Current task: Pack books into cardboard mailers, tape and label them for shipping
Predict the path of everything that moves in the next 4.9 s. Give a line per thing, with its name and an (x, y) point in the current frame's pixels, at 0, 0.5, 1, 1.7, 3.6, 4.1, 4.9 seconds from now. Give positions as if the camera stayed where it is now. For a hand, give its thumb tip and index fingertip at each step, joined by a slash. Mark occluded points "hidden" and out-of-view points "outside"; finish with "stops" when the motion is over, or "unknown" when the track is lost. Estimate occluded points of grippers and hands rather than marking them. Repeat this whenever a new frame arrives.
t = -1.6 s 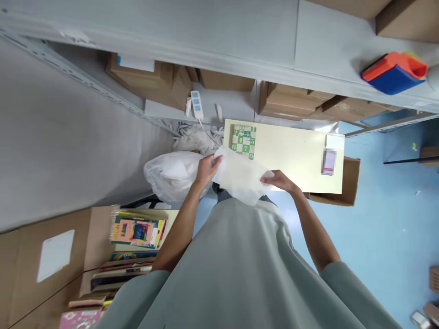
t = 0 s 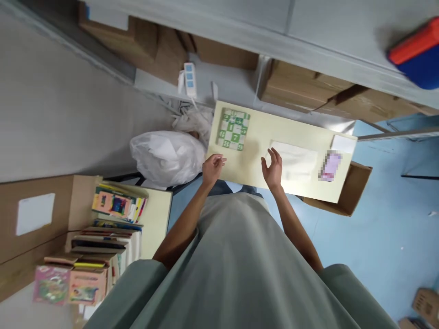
long white foam sheet: hidden hidden hidden (152, 173) (296, 166) (294, 159) (288, 151)
left hand: (221, 159)/(223, 157) (163, 159)/(155, 155) (150, 151)/(151, 152) (144, 163)/(168, 157) (250, 154)/(247, 156) (247, 137)/(244, 143) (249, 147)/(244, 149)
right hand: (263, 158)/(265, 149) (195, 163)/(197, 158) (190, 166)/(194, 164) (156, 156)/(169, 157) (342, 168)/(333, 175) (334, 163)/(328, 169) (274, 153)/(284, 143)

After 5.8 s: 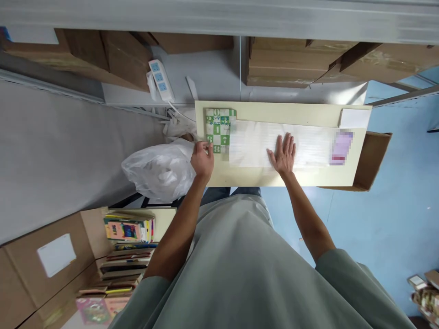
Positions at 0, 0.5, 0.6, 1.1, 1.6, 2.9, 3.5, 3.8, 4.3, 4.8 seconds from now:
long white foam sheet: (281, 144) (284, 148) (284, 148) (284, 148) (284, 148) (273, 144) (267, 144) (266, 144) (267, 140) (261, 141)
green checkered number book: (220, 131) (220, 131) (219, 131) (228, 130) (304, 151) (295, 144) (294, 140) stops
right hand: (268, 150)/(279, 136) (227, 159)/(231, 142) (227, 160)/(232, 141) (250, 149)/(245, 137) (326, 153)/(314, 148) (323, 159)/(317, 163) (299, 162)/(294, 159) (310, 138)/(309, 139) (304, 132)/(309, 136) (307, 136)/(299, 125)

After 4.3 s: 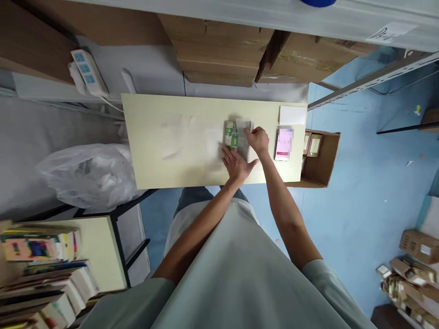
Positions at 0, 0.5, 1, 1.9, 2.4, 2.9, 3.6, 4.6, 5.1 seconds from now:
long white foam sheet: (209, 139) (193, 139) (193, 140) (189, 135) (171, 139) (164, 143) (161, 131) (145, 128) (145, 128)
green checkered number book: (238, 139) (225, 139) (203, 141) (201, 136) (174, 140) (161, 144) (158, 132) (145, 129) (145, 129)
left hand: (253, 157)/(237, 148) (234, 158)/(229, 151) (205, 156)/(207, 162) (226, 155)/(198, 141) (183, 153)/(183, 150) (170, 157)/(165, 155) (157, 151)/(151, 142) (154, 171)/(152, 164) (176, 188)/(176, 181)
right hand: (245, 130)/(250, 134) (238, 133)/(230, 121) (208, 124)/(203, 114) (225, 133)/(212, 120) (182, 125)/(172, 115) unknown

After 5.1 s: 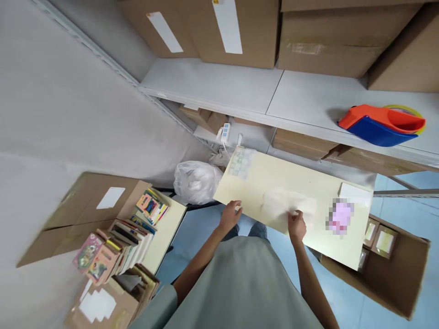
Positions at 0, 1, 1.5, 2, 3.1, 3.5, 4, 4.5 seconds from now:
short white foam sheet: (289, 207) (203, 187) (186, 169) (187, 170) (159, 257) (149, 285) (222, 253) (296, 220)
small cardboard mailer box: (100, 307) (100, 307) (100, 307) (104, 314) outside outside (200, 258) (270, 219)
left hand: (240, 208)/(242, 203) (153, 256)/(155, 250) (129, 279)/(131, 274) (141, 303)/(123, 304) outside outside (166, 274)/(177, 248) (242, 213)/(242, 201)
right hand: (290, 214)/(294, 212) (190, 197)/(195, 194) (179, 182)/(182, 179) (177, 185)/(181, 182) (141, 269)/(153, 256) (109, 298)/(124, 276) (243, 252)/(249, 238) (301, 232)/(305, 221)

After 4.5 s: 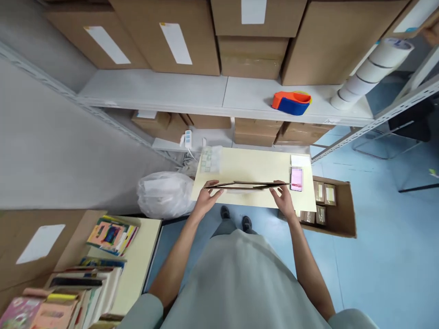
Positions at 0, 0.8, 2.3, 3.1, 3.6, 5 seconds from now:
small cardboard mailer box: (246, 186) (242, 172) (256, 167) (258, 166) (257, 165) (248, 148)
orange and blue tape dispenser: (292, 102) (292, 102) (292, 102) (292, 102) (292, 102) (279, 117)
left hand: (222, 189)/(219, 183) (221, 166)/(226, 168) (241, 170)/(234, 158) (242, 166)/(242, 161) (242, 165)/(242, 159) (242, 121)/(240, 107)
right hand: (271, 187)/(272, 182) (265, 174)/(265, 169) (273, 168)/(275, 162) (275, 168)/(273, 164) (274, 170)/(272, 162) (271, 129)/(279, 116)

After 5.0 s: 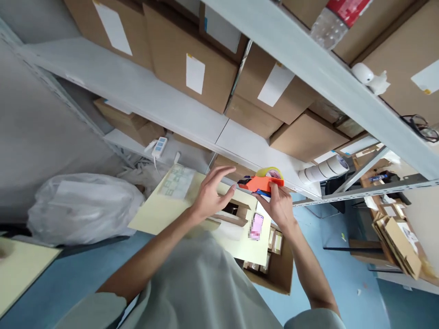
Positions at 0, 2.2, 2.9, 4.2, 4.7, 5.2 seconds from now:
small cardboard mailer box: (231, 212) (225, 211) (230, 215) (230, 215) (232, 216) (222, 213)
orange and blue tape dispenser: (263, 184) hidden (236, 208) (244, 219) (243, 219) (257, 225)
left hand: (234, 184)/(236, 170) (213, 215)/(212, 195) (220, 212)/(221, 206) (215, 207)/(212, 208) (216, 224)/(231, 199) (201, 219)/(219, 198)

